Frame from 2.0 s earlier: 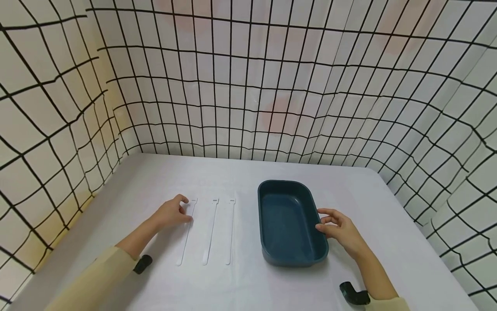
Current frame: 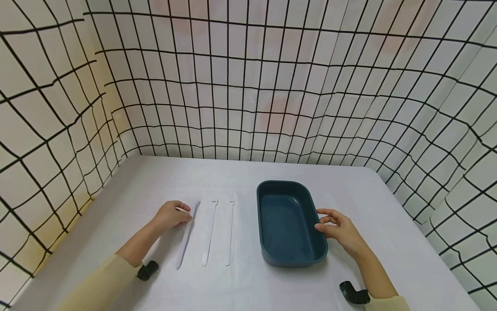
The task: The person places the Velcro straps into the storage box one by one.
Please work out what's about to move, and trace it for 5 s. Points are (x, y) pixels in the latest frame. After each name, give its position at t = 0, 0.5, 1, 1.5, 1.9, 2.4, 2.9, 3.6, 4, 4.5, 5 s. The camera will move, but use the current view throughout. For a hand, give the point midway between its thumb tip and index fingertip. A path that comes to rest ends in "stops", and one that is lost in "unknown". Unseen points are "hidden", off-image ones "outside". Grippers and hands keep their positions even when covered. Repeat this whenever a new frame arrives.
white Velcro strap: (186, 232) (192, 231) (204, 229) (214, 227) (223, 224) (237, 220) (252, 218) (264, 218) (272, 215) (284, 214) (292, 214)
left hand: (195, 214) (200, 212) (210, 207) (220, 206) (228, 205) (241, 201) (255, 199) (267, 199) (275, 197) (286, 195) (293, 196)

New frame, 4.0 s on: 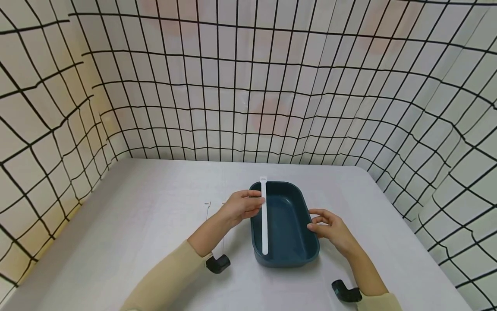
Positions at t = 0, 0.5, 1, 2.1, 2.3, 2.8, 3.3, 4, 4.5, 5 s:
white Velcro strap: (264, 215) (276, 214) (284, 214) (291, 224) (292, 226) (294, 228) stops
left hand: (267, 197) (278, 196) (285, 196) (294, 209) (295, 210) (295, 212) (295, 218) (291, 222) (289, 219) (289, 210)

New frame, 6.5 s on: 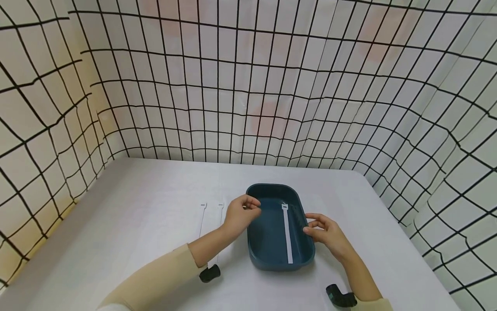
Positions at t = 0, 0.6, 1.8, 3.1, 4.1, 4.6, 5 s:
white Velcro strap: (198, 237) (198, 237) (198, 237) (196, 236) (197, 232) (203, 231) (214, 229)
left hand: (262, 208) (232, 219) (201, 222) (202, 224) (204, 219) (210, 215) (219, 212)

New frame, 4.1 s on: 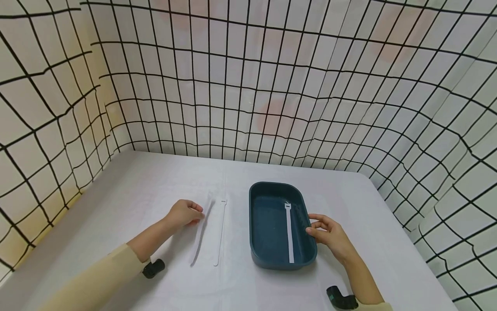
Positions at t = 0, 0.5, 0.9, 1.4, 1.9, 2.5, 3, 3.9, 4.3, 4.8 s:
white Velcro strap: (200, 228) (206, 227) (217, 225) (228, 223) (241, 221) (255, 217) (265, 215) (278, 214) (284, 216) (286, 220)
left hand: (207, 215) (213, 212) (223, 209) (234, 207) (245, 206) (258, 202) (266, 201) (280, 199) (287, 203) (289, 208)

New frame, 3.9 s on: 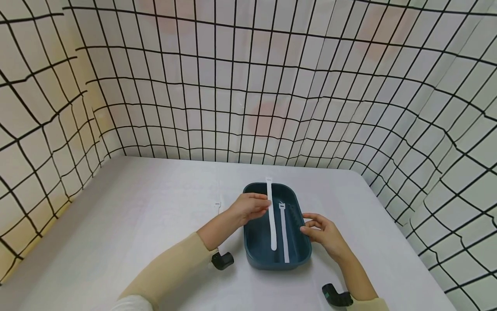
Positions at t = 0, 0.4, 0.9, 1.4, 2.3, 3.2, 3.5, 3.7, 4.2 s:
white Velcro strap: (271, 214) (278, 216) (279, 220) (278, 224) (277, 231) stops
left hand: (273, 200) (280, 203) (282, 207) (282, 211) (280, 223) (279, 224) stops

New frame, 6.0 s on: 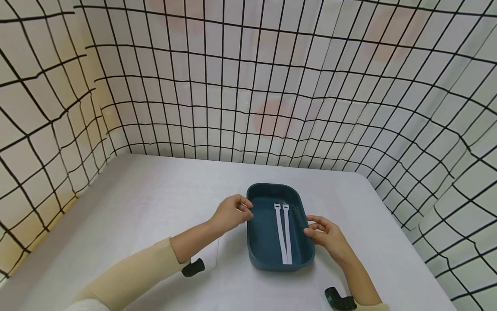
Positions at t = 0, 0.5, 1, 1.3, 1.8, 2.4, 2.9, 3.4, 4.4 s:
white Velcro strap: (217, 236) (217, 236) (217, 236) (217, 236) (217, 236) (217, 235) (217, 234) (218, 233) (227, 228)
left hand: (255, 210) (237, 212) (221, 215) (218, 215) (219, 220) (221, 225) (221, 224) (223, 219) (231, 212)

